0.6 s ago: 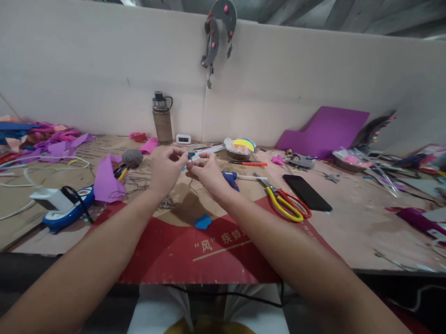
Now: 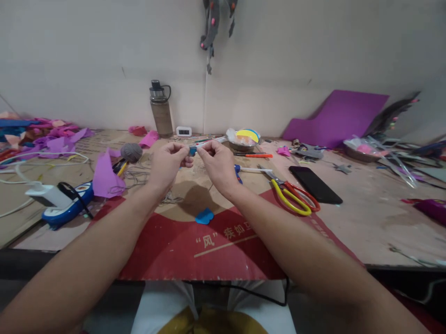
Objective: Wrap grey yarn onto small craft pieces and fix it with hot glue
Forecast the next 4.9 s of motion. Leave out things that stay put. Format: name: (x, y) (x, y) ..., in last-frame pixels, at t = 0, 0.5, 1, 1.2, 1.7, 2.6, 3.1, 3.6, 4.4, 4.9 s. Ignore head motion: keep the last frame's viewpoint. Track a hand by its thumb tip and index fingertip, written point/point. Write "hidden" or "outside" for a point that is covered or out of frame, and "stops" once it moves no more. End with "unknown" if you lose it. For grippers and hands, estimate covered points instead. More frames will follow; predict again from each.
left hand: (190, 148)/(188, 151) (191, 148)/(189, 152) (193, 149)/(191, 151) (194, 148)/(192, 151) (198, 152)/(196, 152) (197, 151)/(195, 158) (196, 155)/(195, 157) (194, 155)/(194, 157) (194, 156)/(194, 158) (195, 152)/(194, 157)

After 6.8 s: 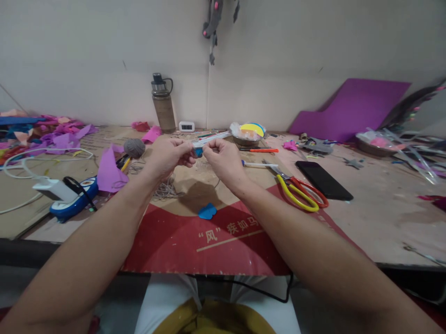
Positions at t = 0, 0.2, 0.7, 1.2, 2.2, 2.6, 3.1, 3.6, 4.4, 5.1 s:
blue hot glue gun: (243, 163) (243, 163) (243, 163) (243, 163) (243, 163) (243, 163) (243, 163) (243, 163) (226, 166) (239, 142)
small blue craft piece with grey yarn: (198, 152) (199, 151) (199, 150) (200, 151) (196, 156) (197, 155) (194, 151) (180, 138) (179, 136) (191, 144)
left hand: (195, 146)/(194, 152) (196, 145)/(195, 151) (193, 137)/(195, 148) (195, 135)/(196, 150) (197, 153)/(196, 156) (199, 152)/(199, 155) (193, 147)/(194, 149) (177, 134)/(177, 135) (174, 136)/(175, 135) (188, 144)/(188, 145)
right hand: (205, 147)/(205, 153) (206, 148)/(206, 153) (207, 147)/(206, 153) (206, 148)/(207, 154) (200, 151)/(199, 152) (202, 150)/(202, 155) (200, 151)/(201, 151) (184, 171)/(187, 178) (229, 173)/(232, 173) (229, 156)/(229, 149)

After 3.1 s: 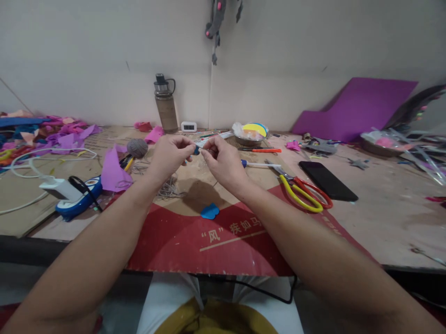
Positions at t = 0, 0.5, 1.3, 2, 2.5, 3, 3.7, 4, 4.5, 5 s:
blue hot glue gun: (244, 164) (244, 164) (229, 166) (242, 141) (230, 147) (230, 149) (232, 148) (232, 149) (236, 160) (249, 165)
small blue craft piece with grey yarn: (197, 150) (183, 138) (182, 136) (194, 143) (198, 147) stops
left hand: (196, 147)/(197, 149) (180, 134)/(179, 135) (177, 135)/(177, 135) (191, 144)/(191, 144) (195, 146)/(194, 148) (199, 147)/(197, 149) (199, 145)/(196, 149) (198, 145)/(195, 147) stops
right hand: (203, 151)/(204, 151) (187, 171)/(190, 178) (232, 173)/(235, 173) (232, 156)/(232, 149) (225, 162)/(224, 152) (225, 162)/(224, 148) (225, 162)/(225, 149) (226, 163)/(226, 149) (233, 169)/(237, 170) unknown

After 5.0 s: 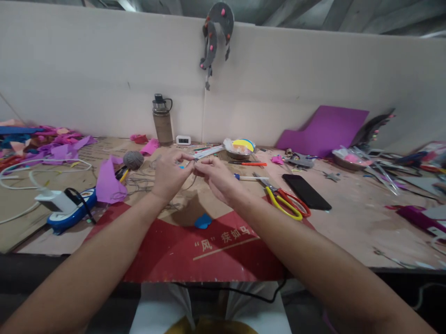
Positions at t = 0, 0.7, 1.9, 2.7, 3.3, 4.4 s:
small blue craft piece with grey yarn: (194, 161) (199, 161) (199, 165) (202, 168) stops
left hand: (192, 161)/(193, 160) (200, 159)/(199, 159) (200, 162)/(198, 163) (203, 163)/(201, 167) (204, 169)/(202, 171) (203, 167)/(201, 170)

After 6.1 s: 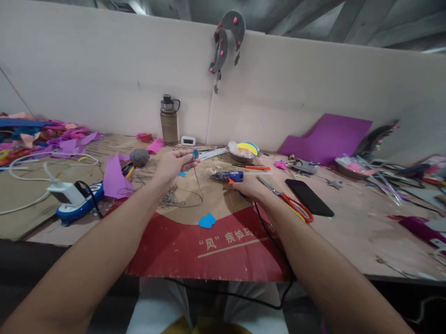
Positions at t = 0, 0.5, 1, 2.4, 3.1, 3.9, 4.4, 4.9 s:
blue hot glue gun: hidden (234, 160) (227, 159) (227, 159) (230, 159) (231, 159) (244, 158) (242, 180)
left hand: (193, 155)/(193, 154) (192, 156)/(193, 156) (196, 155)/(197, 155) (198, 155)/(196, 155) (198, 155)/(197, 156) (199, 155)/(198, 155) (195, 156)/(195, 157) (202, 158)/(199, 158)

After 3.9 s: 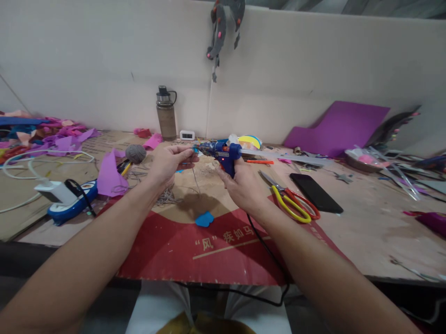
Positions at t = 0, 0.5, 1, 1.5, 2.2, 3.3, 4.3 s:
blue hot glue gun: (226, 154) (241, 152) (239, 176) (239, 176) (239, 176) (239, 176) hidden
small blue craft piece with grey yarn: (196, 150) (192, 149) (199, 151) (199, 150) (204, 154) (205, 159) (207, 162)
left hand: (195, 150)/(193, 150) (191, 151)/(190, 152) (197, 154)/(195, 153) (198, 153)/(195, 153) (204, 157)/(202, 155) (205, 159)/(203, 158) (206, 161)/(207, 161)
right hand: (219, 168)/(217, 156) (229, 161)/(232, 159) (232, 165)/(239, 165) (199, 159)/(205, 154) (208, 159)/(209, 157) stops

